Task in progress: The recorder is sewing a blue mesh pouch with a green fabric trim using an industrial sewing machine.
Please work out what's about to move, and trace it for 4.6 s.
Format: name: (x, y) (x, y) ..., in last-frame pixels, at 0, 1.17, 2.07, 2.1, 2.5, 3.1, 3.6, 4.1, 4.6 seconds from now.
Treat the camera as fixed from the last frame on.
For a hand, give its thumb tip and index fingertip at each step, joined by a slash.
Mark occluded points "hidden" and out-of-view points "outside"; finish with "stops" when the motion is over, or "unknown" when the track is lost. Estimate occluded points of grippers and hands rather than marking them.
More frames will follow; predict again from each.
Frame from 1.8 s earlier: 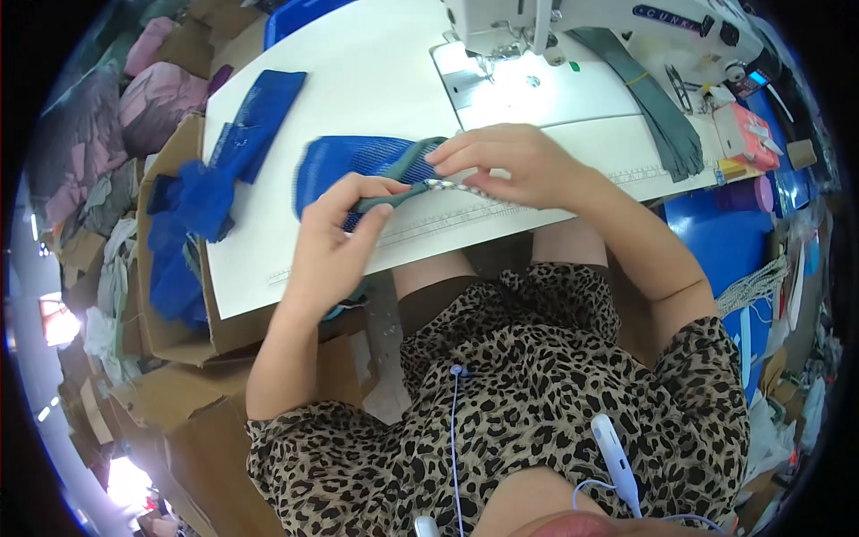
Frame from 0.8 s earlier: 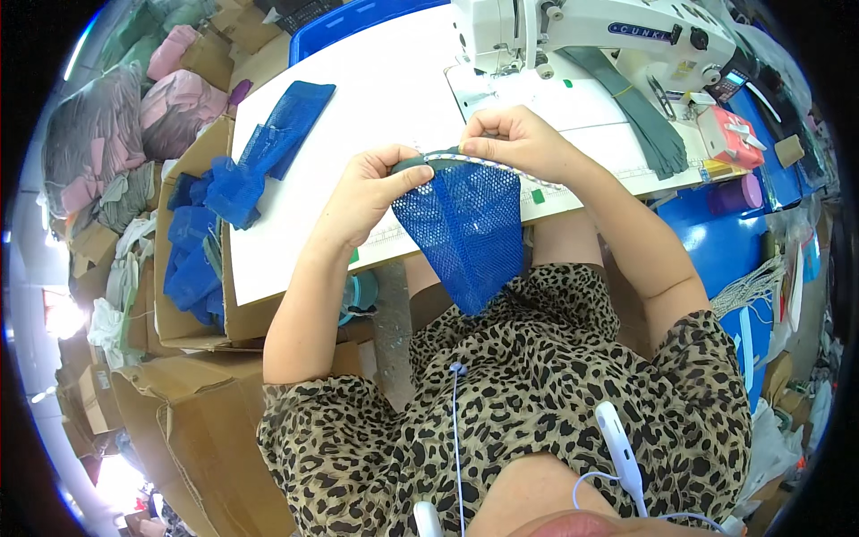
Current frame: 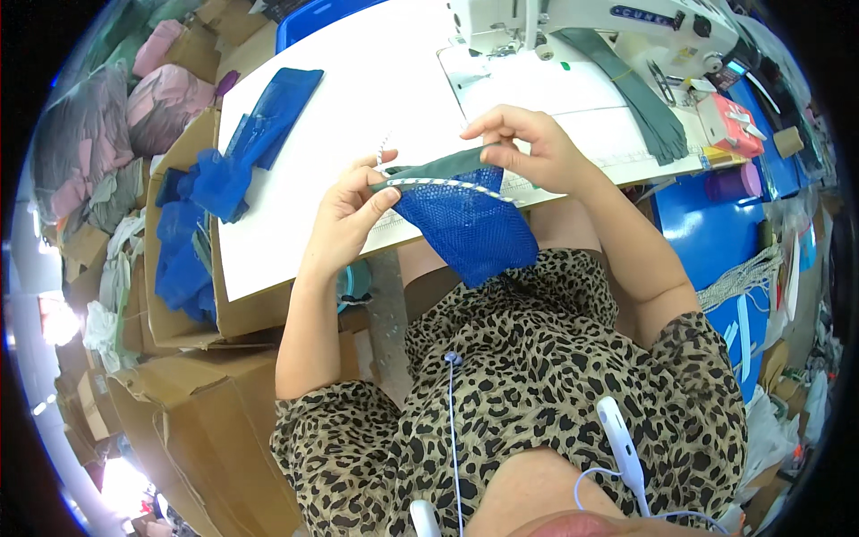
blue mesh pouch with green trim and drawstring: (463, 217) (401, 215) (428, 251) (430, 258) (465, 269) (449, 261) (119, 227) hidden hidden
untrimmed blue mesh piece: (239, 154) (239, 154) (239, 154) (239, 154) (239, 154) (239, 154) (239, 154) (212, 175) (354, 171)
left hand: (400, 192)/(395, 197) (410, 271)/(409, 269) (446, 309)/(421, 283) (453, 307)/(419, 269) (423, 242)/(429, 214) (434, 245)/(438, 236) (115, 219)/(95, 220) (198, 185)/(193, 186) (277, 163)/(280, 154)
right hand: (480, 159)/(459, 138) (475, 168)/(461, 166) (468, 199)/(472, 195) (468, 205)/(469, 199) (470, 223)/(466, 218) (459, 224)/(459, 225) (495, 153)/(492, 158) (497, 159)/(495, 163) (461, 175)/(455, 159)

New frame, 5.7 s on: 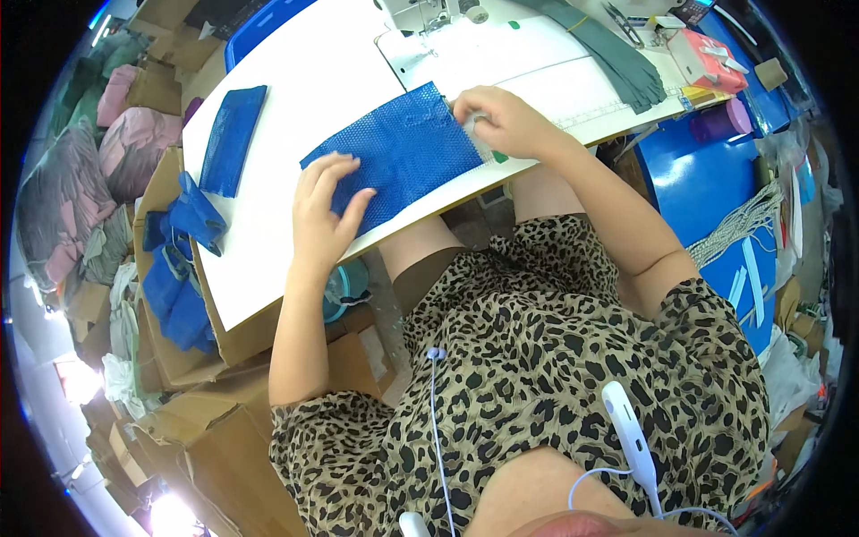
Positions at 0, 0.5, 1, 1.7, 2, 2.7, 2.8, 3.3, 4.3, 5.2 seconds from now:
untrimmed blue mesh piece: (392, 154) (403, 149) (400, 129) (381, 130) stops
green fabric strip: hidden hidden hidden (586, 96) (567, 126) (517, 141) (506, 141) (507, 155) (539, 177) (447, 185)
striped braided cord: hidden hidden hidden hidden hidden hidden hidden hidden (540, 105) (412, 135)
left hand: (372, 196)/(356, 167) (399, 196)/(374, 143) (402, 169)/(387, 121) (570, 71)/(564, 60) (566, 52)/(553, 49) (514, 70)/(527, 74) (501, 70)/(523, 81) (507, 99)/(517, 102) (543, 145)/(553, 142) (418, 149)/(429, 120)
right hand: (468, 130)/(463, 123) (439, 116)/(440, 85) (598, 59)/(610, 49) (610, 147)/(604, 141) (576, 181)/(572, 164) (688, 235)/(692, 231) (668, 245)/(671, 239) (616, 267)/(619, 267) (542, 26)/(549, 26) (452, 188)/(460, 186)

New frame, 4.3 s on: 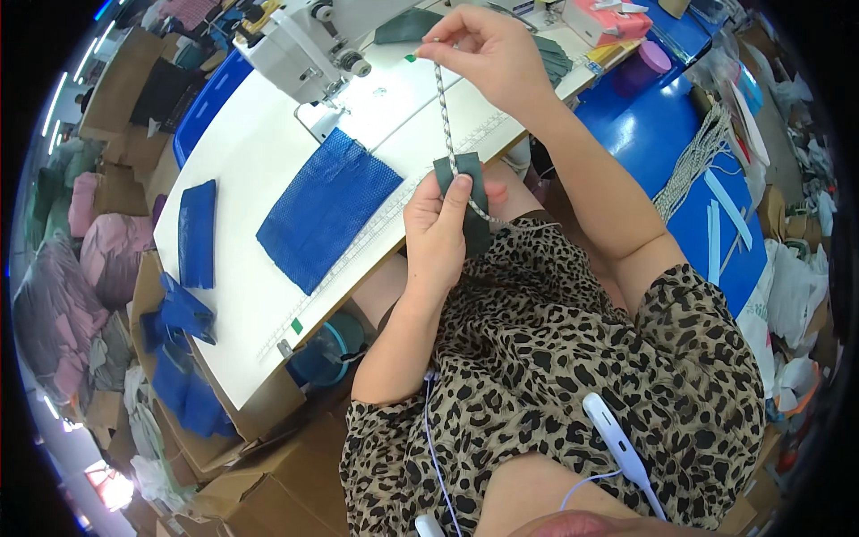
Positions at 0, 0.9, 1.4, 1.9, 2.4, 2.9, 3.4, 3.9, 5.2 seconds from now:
green fabric strip: (470, 208) (376, 252) (339, 264) (348, 253) (343, 271) (368, 222) (369, 241) (328, 243) (361, 187)
striped braided cord: (447, 134) (330, 216) (268, 221) (271, 223) (250, 218) (360, 166) (383, 165) (263, 250) (283, 213)
left hand: (462, 175)/(475, 166) (335, 230)/(339, 197) (283, 246)/(296, 217) (303, 236)/(309, 200) (274, 239)/(297, 206) (351, 225)/(367, 205) (373, 228)/(369, 205) (291, 238)/(305, 201) (326, 185)/(335, 179)
right hand: (420, 52)/(430, 47) (384, 250)/(392, 245) (358, 260)/(326, 249) (360, 257)/(314, 239) (379, 282)/(338, 265) (373, 224)/(354, 211) (380, 213)/(361, 207) (353, 282)/(323, 240) (372, 190)/(354, 172)

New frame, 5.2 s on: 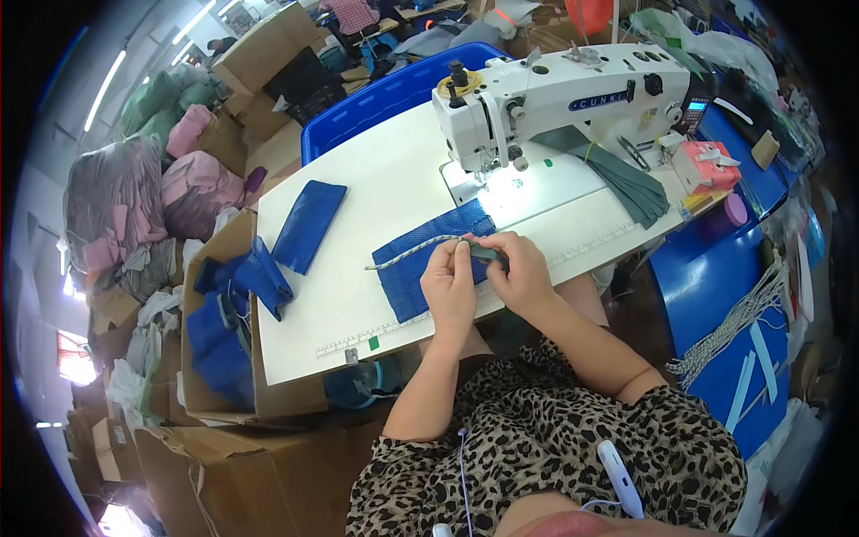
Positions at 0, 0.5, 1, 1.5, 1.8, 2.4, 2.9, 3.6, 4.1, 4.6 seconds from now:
untrimmed blue mesh piece: (423, 255) (423, 255) (423, 255) (421, 222) (420, 215) (429, 215) (419, 216) (410, 219) (408, 221) (415, 217)
green fabric strip: (486, 255) (517, 294) (516, 274) (515, 274) (514, 276) (509, 279) (511, 280) stops
striped braided cord: (419, 247) (445, 224) (459, 180) (475, 201) (473, 197) (473, 199) (478, 198) (479, 204) (503, 227) (507, 253)
left hand: (461, 242)/(469, 241) (478, 240)/(478, 243) (476, 212)/(471, 206) (450, 240)/(479, 221) (450, 241)/(478, 226) (444, 240)/(460, 233) (457, 245)/(470, 223) (460, 244)/(481, 220) stops
right hand: (491, 261)/(486, 242) (512, 265)/(493, 259) (508, 231)/(498, 228) (508, 234)/(498, 232) (507, 237)/(496, 233) (497, 237)/(479, 236) (509, 236)/(494, 232) (514, 239)/(495, 237) (515, 244)/(504, 246) (516, 235)/(509, 234)

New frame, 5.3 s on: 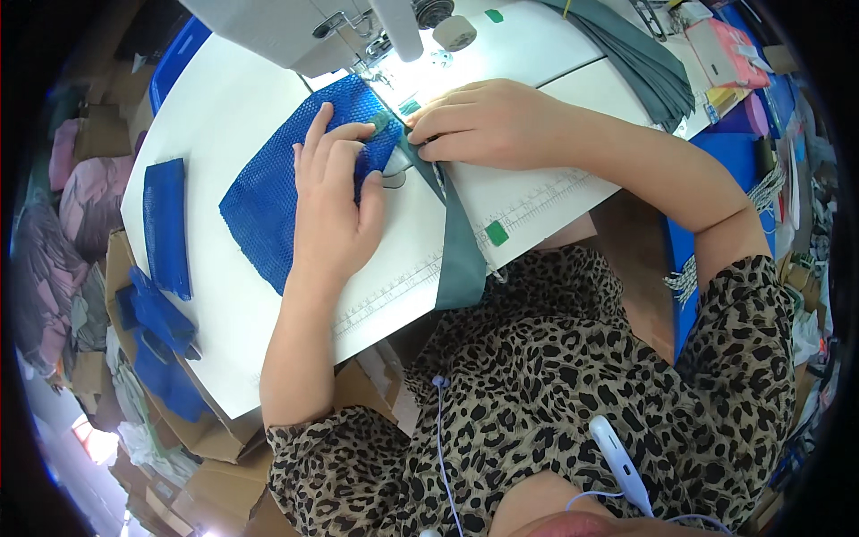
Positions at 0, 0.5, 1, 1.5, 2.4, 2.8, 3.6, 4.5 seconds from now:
striped braided cord: (439, 177) (436, 185) (441, 189) (442, 192) (434, 161) (495, 287) stops
left hand: (370, 177)/(371, 151) (388, 195)/(393, 147) (386, 199)/(397, 149) (391, 198)/(402, 150) (400, 193)/(403, 145) (402, 191)/(402, 149) (397, 194)/(388, 136) (400, 195)/(387, 148)
right hand: (452, 155)/(431, 152) (447, 162)/(431, 161) (452, 163)/(439, 163) (457, 168)/(436, 166) (457, 151)/(444, 125) (449, 156)/(412, 129) stops

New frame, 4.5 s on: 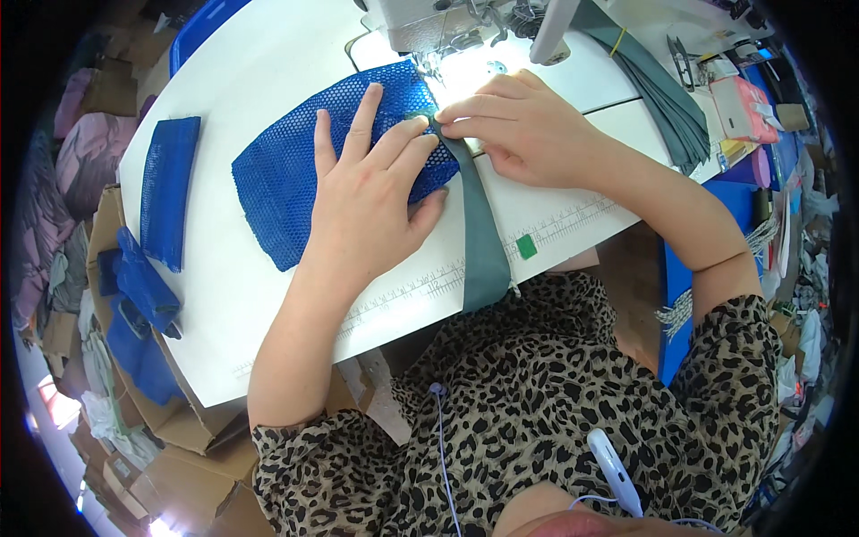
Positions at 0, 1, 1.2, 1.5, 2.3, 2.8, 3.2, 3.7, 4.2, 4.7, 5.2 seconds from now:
untrimmed blue mesh piece: (329, 158) (325, 167) (325, 165) (328, 161) (328, 158) (341, 138) (340, 130) stops
green fabric strip: (478, 217) (480, 220) (479, 223) (481, 223) (477, 221) (492, 211) (491, 209) (488, 207) (494, 210) (490, 208) (498, 202)
striped braided cord: (514, 287) (513, 292) (513, 292) (515, 290) (514, 289) (529, 278) (530, 272) (527, 272) (529, 275) stops
left hand: (430, 189)/(426, 140) (433, 183)/(429, 127) (434, 183)/(429, 128) (433, 185)/(429, 127) (430, 185)/(429, 125) (451, 147)/(442, 96) (448, 137)/(439, 93) (438, 141)/(434, 101) (432, 144)/(439, 105) (432, 151)/(443, 107) (438, 151)/(454, 118)
right hand: (484, 144)/(452, 132) (485, 145)/(453, 133) (485, 146)/(452, 134) (484, 148)/(450, 136) (483, 151)/(453, 138) (493, 120)/(472, 108) (488, 110)/(466, 102) (488, 110)/(460, 102) (501, 111)/(471, 107) (494, 128)/(474, 116) (507, 127)/(471, 100)

